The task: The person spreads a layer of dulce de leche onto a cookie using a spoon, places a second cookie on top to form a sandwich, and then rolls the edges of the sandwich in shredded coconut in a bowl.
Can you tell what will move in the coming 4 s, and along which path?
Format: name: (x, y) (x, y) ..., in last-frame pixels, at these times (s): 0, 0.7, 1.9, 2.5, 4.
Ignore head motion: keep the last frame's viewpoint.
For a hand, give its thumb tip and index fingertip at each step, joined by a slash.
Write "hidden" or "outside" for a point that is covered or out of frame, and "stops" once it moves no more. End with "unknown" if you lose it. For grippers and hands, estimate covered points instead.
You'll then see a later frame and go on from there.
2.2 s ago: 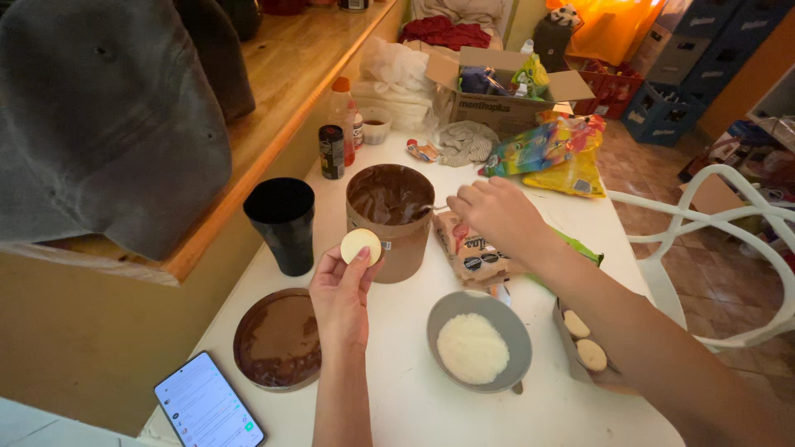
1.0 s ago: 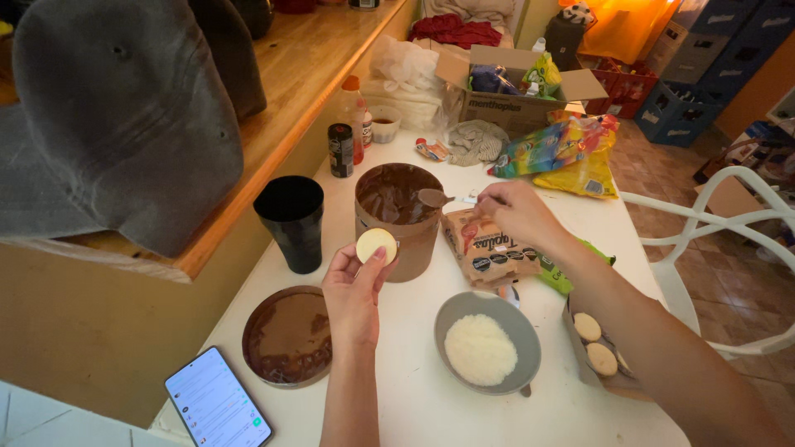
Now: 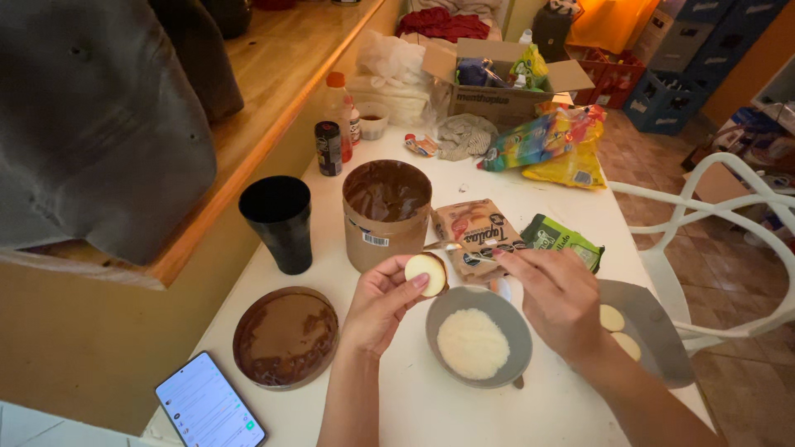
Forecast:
metal spoon: (467, 246) (480, 272) (494, 281) (497, 278) (502, 280)
filled sandwich cookie: (425, 274) (427, 273) (431, 274) (440, 282) (441, 274)
left hand: (425, 279)/(426, 264) (428, 276)/(431, 260) (432, 274)/(433, 261) (443, 282)/(441, 264) (440, 273)/(437, 263)
right hand: (523, 264)/(499, 258) (532, 291)/(511, 283) (542, 298)/(527, 290) (548, 297)/(530, 288) (544, 298)/(536, 292)

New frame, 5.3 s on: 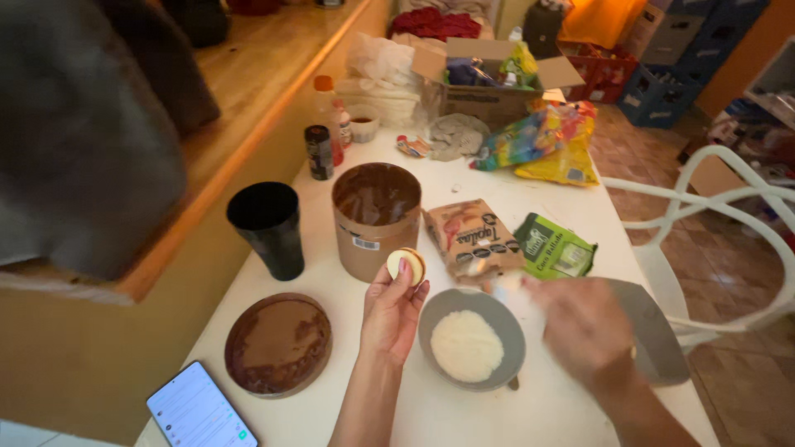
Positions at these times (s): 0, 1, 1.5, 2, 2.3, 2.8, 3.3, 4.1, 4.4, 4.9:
metal spoon: (494, 276) (401, 210) stops
filled sandwich cookie: (405, 267) (404, 265) (416, 273) (449, 291) (473, 310) (450, 331) (466, 341) (470, 347) (461, 345) (476, 345)
left hand: (407, 264)/(407, 257) (423, 276)/(405, 255) (439, 281)/(420, 260) (473, 307)/(456, 280) (488, 334)/(471, 291) (435, 294)/(426, 283) (432, 301)/(428, 295) (426, 298)/(423, 291) stops
right hand: (547, 297)/(526, 282) outside unknown

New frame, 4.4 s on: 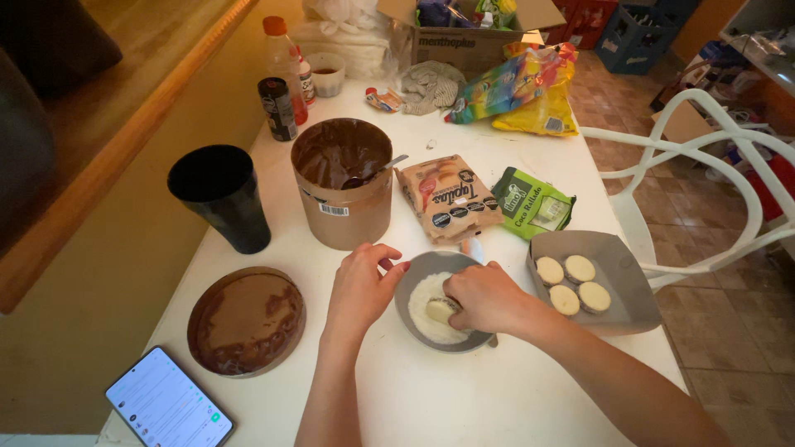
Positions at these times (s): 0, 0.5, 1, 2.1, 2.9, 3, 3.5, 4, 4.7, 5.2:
filled sandwich cookie: (442, 310) (459, 310) (437, 317) (576, 268) (580, 265) (577, 263) (571, 267) stops
right hand: (455, 320)/(464, 310) (458, 327)/(464, 316) (438, 324)/(444, 310) (567, 281)/(569, 270) (562, 264)/(564, 268) (562, 263)/(565, 264) (592, 266)/(573, 255) (609, 282)/(605, 277) (599, 271)/(586, 264) (618, 264)/(610, 261)

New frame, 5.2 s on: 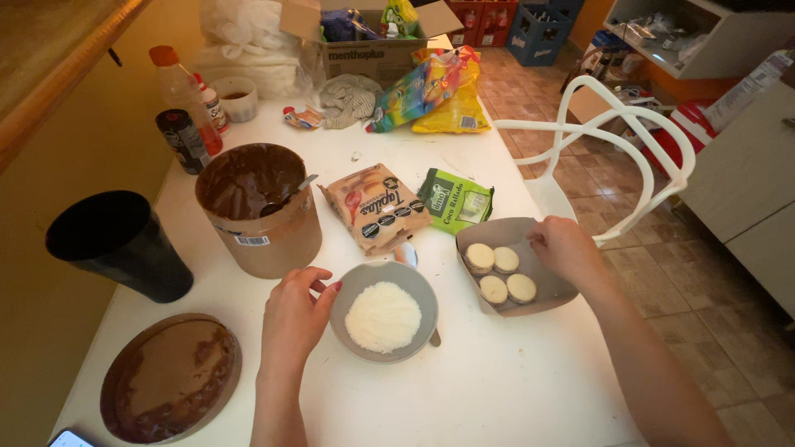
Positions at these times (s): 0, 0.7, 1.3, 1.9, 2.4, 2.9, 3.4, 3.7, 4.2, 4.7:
round pale cookie: hidden hidden hidden hidden hidden hidden hidden (362, 255) (304, 284) hidden
round pale cookie: hidden hidden hidden hidden hidden hidden hidden (195, 354) (268, 321) (244, 339)
left hand: (336, 286)/(330, 278) (329, 284)/(323, 278) (325, 281)/(319, 275) (326, 283)/(319, 276) (326, 283)/(319, 276) (327, 282)/(319, 276) (329, 282)/(322, 276) (349, 284)/(349, 258) (307, 284)/(300, 276) (316, 302)/(311, 297)
right hand: (536, 244)/(529, 243) (423, 234)/(416, 231) (405, 252)/(384, 238) (375, 244)/(385, 235) (374, 241)/(382, 237) (372, 238)/(378, 237) (389, 239)/(378, 235) (381, 271)/(362, 262) (336, 265)/(336, 254) (308, 184)/(305, 182)

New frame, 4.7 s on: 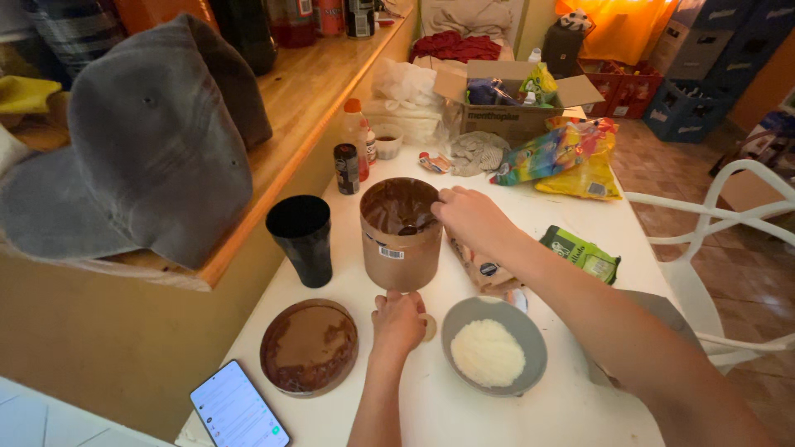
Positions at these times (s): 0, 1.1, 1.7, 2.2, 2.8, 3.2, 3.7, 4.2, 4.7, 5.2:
metal spoon: (424, 223) (410, 219) (457, 232) (473, 281) (481, 286) (514, 283) (516, 291) (475, 209) (419, 219) (428, 213)
round pale cookie: hidden hidden (416, 270) (446, 287) (453, 287) (450, 284) (449, 281) (417, 264) (377, 254) (385, 252)
left hand: (423, 322)/(419, 316) (416, 302)/(380, 262) (420, 285)/(411, 255) (446, 307)/(445, 265) (448, 301)/(453, 266) (445, 300)/(448, 264) (442, 296)/(449, 263) (399, 273)/(416, 250) (362, 267)/(370, 242) (373, 265)/(371, 238)
right hand: (444, 217)/(442, 215) (419, 211)/(414, 218) (491, 225)/(495, 244) (509, 287)/(492, 284) (522, 301)/(505, 296) (553, 292)/(540, 289) (547, 302)/(538, 295) (511, 221)/(500, 215) (424, 211)/(425, 211) (433, 200)/(438, 208)

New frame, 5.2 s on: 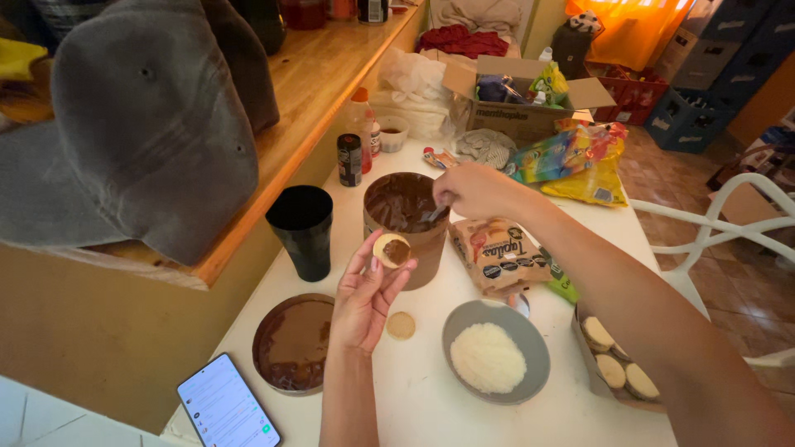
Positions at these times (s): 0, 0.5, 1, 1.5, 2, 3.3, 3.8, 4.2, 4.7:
metal spoon: (437, 211) (459, 203) (478, 232) (474, 259) (471, 275) (492, 269) (488, 274) (487, 282) (500, 285)
round pale cookie: (391, 250) (398, 254) (411, 260) (435, 276) (436, 282) (432, 283) (439, 275) (436, 281) (449, 302)
left hand: (379, 263)/(377, 234) (409, 275)/(387, 235) (421, 282)/(404, 240) (440, 296)/(432, 255) (432, 297)/(434, 258) (418, 295)/(434, 258) (445, 307)/(434, 252) (436, 301)/(437, 254) (433, 312)/(459, 276)
right hand: (443, 198)/(447, 206) (489, 194)/(484, 207) (517, 230)/(502, 238) (519, 266)/(499, 264) (515, 285)/(491, 284) (537, 264)/(520, 260) (535, 270)/(517, 268) (528, 276)/(513, 272) (542, 274)/(524, 275)

